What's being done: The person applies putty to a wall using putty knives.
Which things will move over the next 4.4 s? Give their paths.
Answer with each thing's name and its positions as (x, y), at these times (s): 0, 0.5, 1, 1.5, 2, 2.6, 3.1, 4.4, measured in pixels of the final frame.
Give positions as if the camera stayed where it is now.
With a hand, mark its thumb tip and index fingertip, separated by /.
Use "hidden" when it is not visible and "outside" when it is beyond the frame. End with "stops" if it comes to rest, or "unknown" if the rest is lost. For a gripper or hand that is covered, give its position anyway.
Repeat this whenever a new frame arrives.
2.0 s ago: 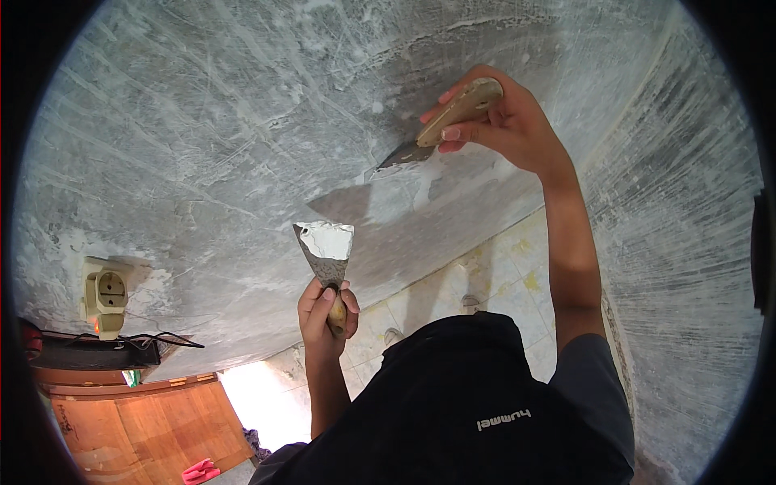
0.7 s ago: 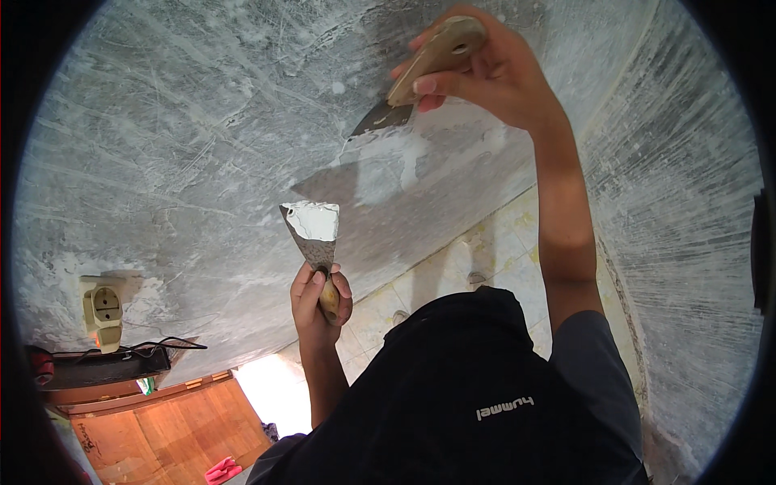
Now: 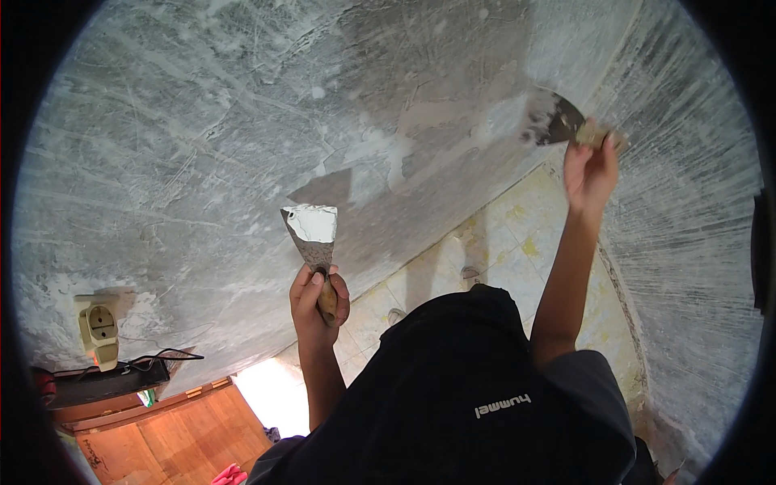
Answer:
narrow putty knife with yellowish wooden handle: (318, 256) (391, 234) (418, 253) (404, 289) (422, 303) (419, 300) (423, 319) (365, 303)
wide putty knife with pale wooden handle: (572, 126) (558, 224) (527, 217) (509, 275) (470, 311) (462, 310) (468, 299) (406, 211)
left hand: (313, 272)/(330, 266) (382, 248)/(398, 247) (416, 269)/(429, 268) (400, 308)/(416, 299) (419, 325)/(420, 318) (417, 323)/(417, 314) (416, 333)/(431, 327) (362, 321)/(377, 310)
right hand: (609, 147)/(601, 129) (562, 250)/(557, 240) (536, 237)/(526, 229) (517, 303)/(515, 281) (485, 333)/(473, 311) (470, 343)/(463, 308) (496, 324)/(478, 307) (422, 234)/(415, 210)

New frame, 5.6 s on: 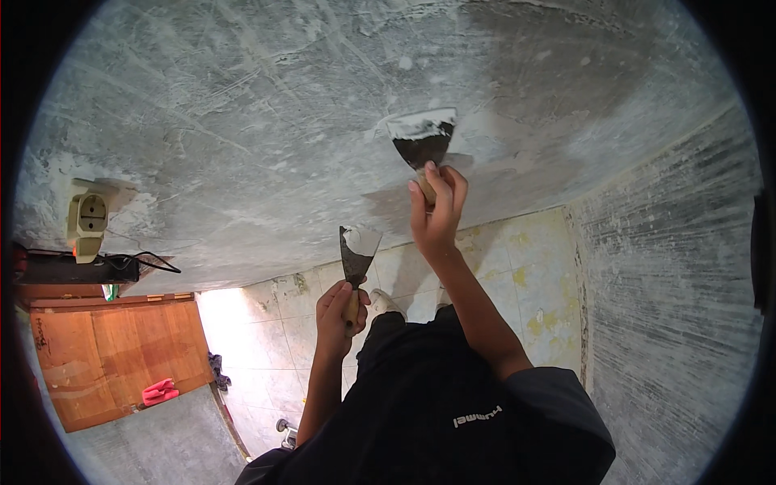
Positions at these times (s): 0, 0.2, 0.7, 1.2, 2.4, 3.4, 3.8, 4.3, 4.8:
narrow putty knife with yellowish wooden handle: (355, 269) (357, 269) (349, 274) (320, 269) (307, 270) (300, 255) (310, 249) (301, 244) (295, 256)
wide putty knife with pale wooden handle: (424, 158) (437, 169) (413, 160) (396, 159) (405, 147) (386, 180) (372, 245) (378, 263) (405, 155)
left hand: (346, 284)/(363, 280) (348, 284)/(364, 280) (340, 290)/(357, 284) (307, 282)/(327, 279) (293, 280)/(313, 281) (285, 268)/(307, 266) (298, 262)/(317, 255) (288, 260)/(310, 255) (283, 271)/(303, 266)
right hand: (415, 189)/(431, 168) (421, 195)/(438, 174) (402, 194)/(419, 172) (384, 192)/(401, 169) (385, 186)/(407, 163) (375, 214)/(395, 189) (376, 278)/(386, 255) (378, 292)/(383, 272) (412, 185)/(416, 166)

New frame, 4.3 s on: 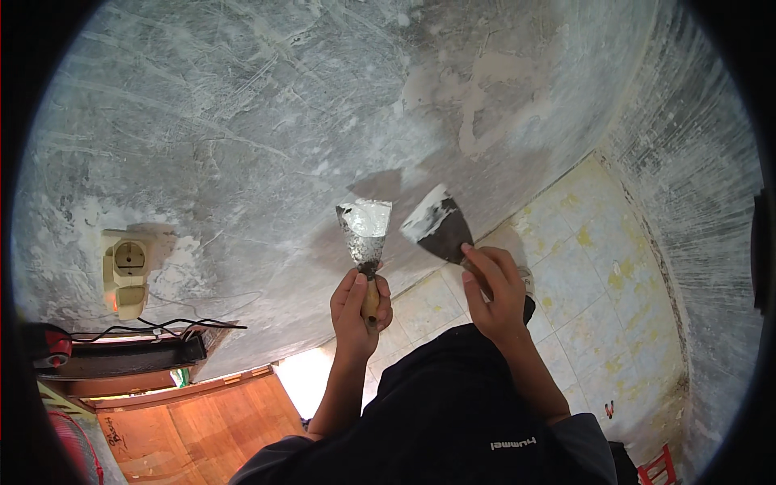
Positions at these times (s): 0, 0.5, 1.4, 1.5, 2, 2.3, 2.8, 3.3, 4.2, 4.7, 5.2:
narrow putty knife with yellowish wooden handle: (366, 255) (363, 269) (368, 267) (365, 268) (367, 268) (368, 270) (359, 271) (361, 271) (361, 268) (374, 254) (387, 255)
wide putty knife with pale wooden handle: (452, 242) (435, 126) (435, 133) (447, 151) (412, 157) (428, 172) (410, 142) (415, 149) (487, 186) (468, 213) (461, 224)
left hand: (357, 274)/(380, 264) (356, 289)/(376, 277) (360, 287)/(380, 275) (359, 287)/(378, 276) (360, 288)/(379, 276) (362, 289)/(381, 279) (353, 290)/(372, 280) (355, 291)/(373, 280) (355, 287)/(373, 276) (364, 275)/(385, 264) (373, 274)/(395, 270)
right hand: (462, 275)/(461, 249) (454, 154)/(451, 131) (449, 155)/(443, 137) (458, 167)/(455, 150) (425, 190)/(427, 162) (435, 197)/(438, 170) (425, 183)/(428, 155) (415, 176)/(422, 153) (484, 206)/(481, 195) (462, 235)/(472, 210) (477, 252)/(467, 229)

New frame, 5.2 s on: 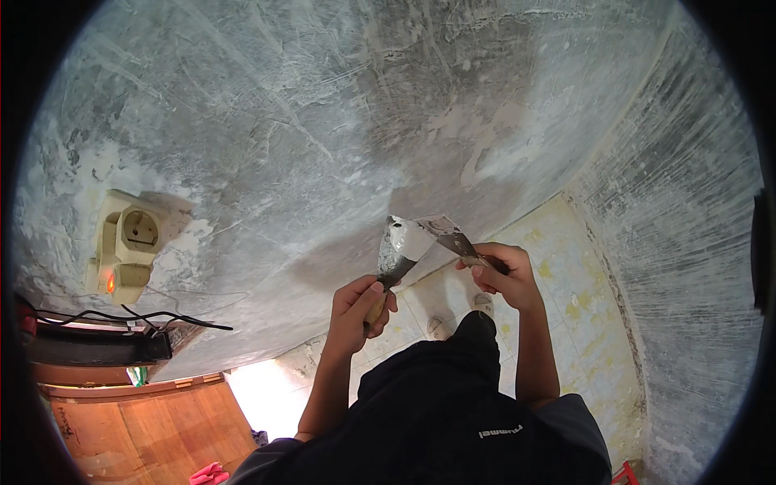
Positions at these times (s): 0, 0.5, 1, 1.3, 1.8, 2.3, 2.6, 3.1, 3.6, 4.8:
narrow putty knife with yellowish wooden handle: (390, 268) (393, 275) (395, 275) (398, 268) (394, 277) (400, 274) (402, 271) (406, 270) (406, 278) (365, 289)
wide putty knife with pale wooden handle: (461, 246) (463, 253) (464, 255) (443, 279) (471, 244) (474, 253) (464, 262) (439, 287) (467, 250) (437, 169)
left hand: (377, 285)/(395, 283) (380, 291)/(391, 299) (380, 288)/(389, 301) (382, 285)/(391, 297) (378, 291)/(393, 299) (384, 287)/(394, 301) (386, 284)/(396, 300) (391, 284)/(403, 296) (392, 293)/(404, 302) (354, 305)/(370, 303)
right hand: (473, 271)/(464, 251) (478, 276)/(469, 258) (479, 276)/(468, 260) (462, 292)/(454, 279) (479, 266)/(488, 235) (479, 275)/(486, 253) (470, 283)/(475, 262) (455, 305)/(455, 286) (493, 271)/(482, 252) (430, 196)/(437, 171)

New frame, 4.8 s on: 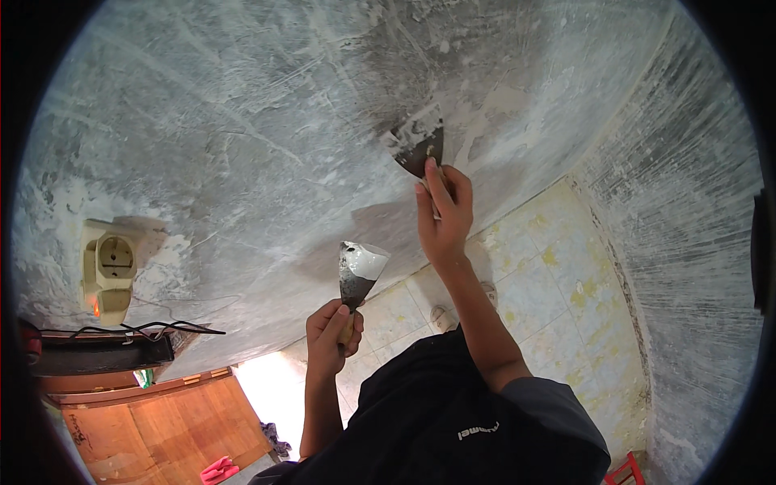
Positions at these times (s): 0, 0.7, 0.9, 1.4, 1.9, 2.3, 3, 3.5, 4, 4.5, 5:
narrow putty knife with yellowish wooden handle: (354, 290) (361, 291) (360, 292) (368, 287) (375, 288) (374, 292) (370, 298) (374, 301) (373, 303) (368, 280) (390, 279)
wide putty knife with pale wooden handle: (424, 161) (419, 176) (417, 157) (425, 143) (431, 177) (418, 164) (405, 148) (410, 162) (424, 189) (450, 224) (452, 261)
left hand: (342, 306)/(360, 303) (349, 307)/(367, 303) (349, 308)/(366, 305) (354, 304)/(371, 302) (358, 305)/(377, 304) (359, 309)/(378, 306) (354, 314)/(373, 312) (358, 320)/(378, 316) (357, 322)/(377, 318) (356, 297)/(374, 294) (374, 293)/(394, 293)
right hand: (418, 190)/(424, 164) (417, 202)/(420, 177) (418, 195)/(422, 168) (428, 182)/(430, 155) (434, 204)/(432, 179) (419, 191)/(417, 168) (411, 189)/(411, 162) (413, 199)/(418, 172) (421, 218)/(425, 190) (447, 256)/(452, 230) (473, 283)/(463, 258)

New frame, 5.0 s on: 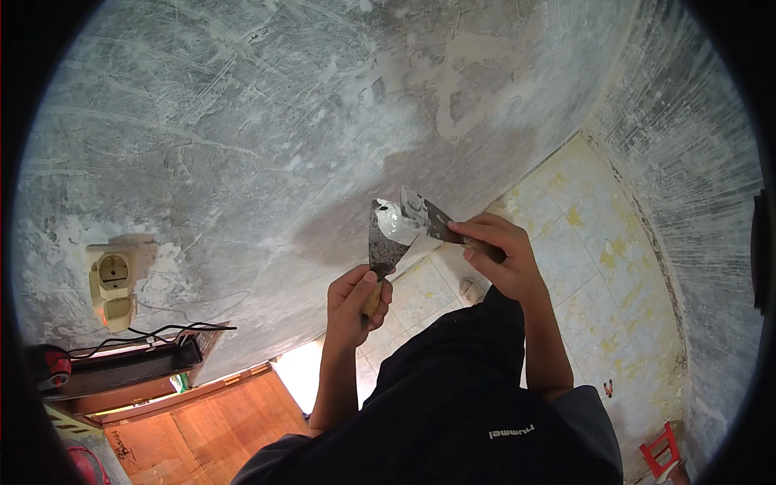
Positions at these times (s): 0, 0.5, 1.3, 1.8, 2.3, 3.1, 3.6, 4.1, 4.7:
narrow putty knife with yellowish wooden handle: (383, 256) (370, 267) (369, 275) (365, 276) (365, 273) (366, 275) (361, 276) stops
wide putty knife with pale wooden handle: (445, 229) (453, 169) (395, 129) (403, 137) (388, 127) (391, 118) (432, 140) (406, 127) (392, 129)
left hand: (367, 273)/(390, 270) (357, 284)/(378, 279) (355, 293)/(376, 289) (350, 295)/(371, 291) stops
right hand: (471, 251)/(455, 224) (465, 205)/(459, 172) (396, 160)/(399, 132) (400, 167)/(403, 138) (395, 162)/(393, 134) (395, 152)/(397, 126) (417, 168)/(450, 137) (409, 162)/(402, 132) (397, 166)/(387, 138)

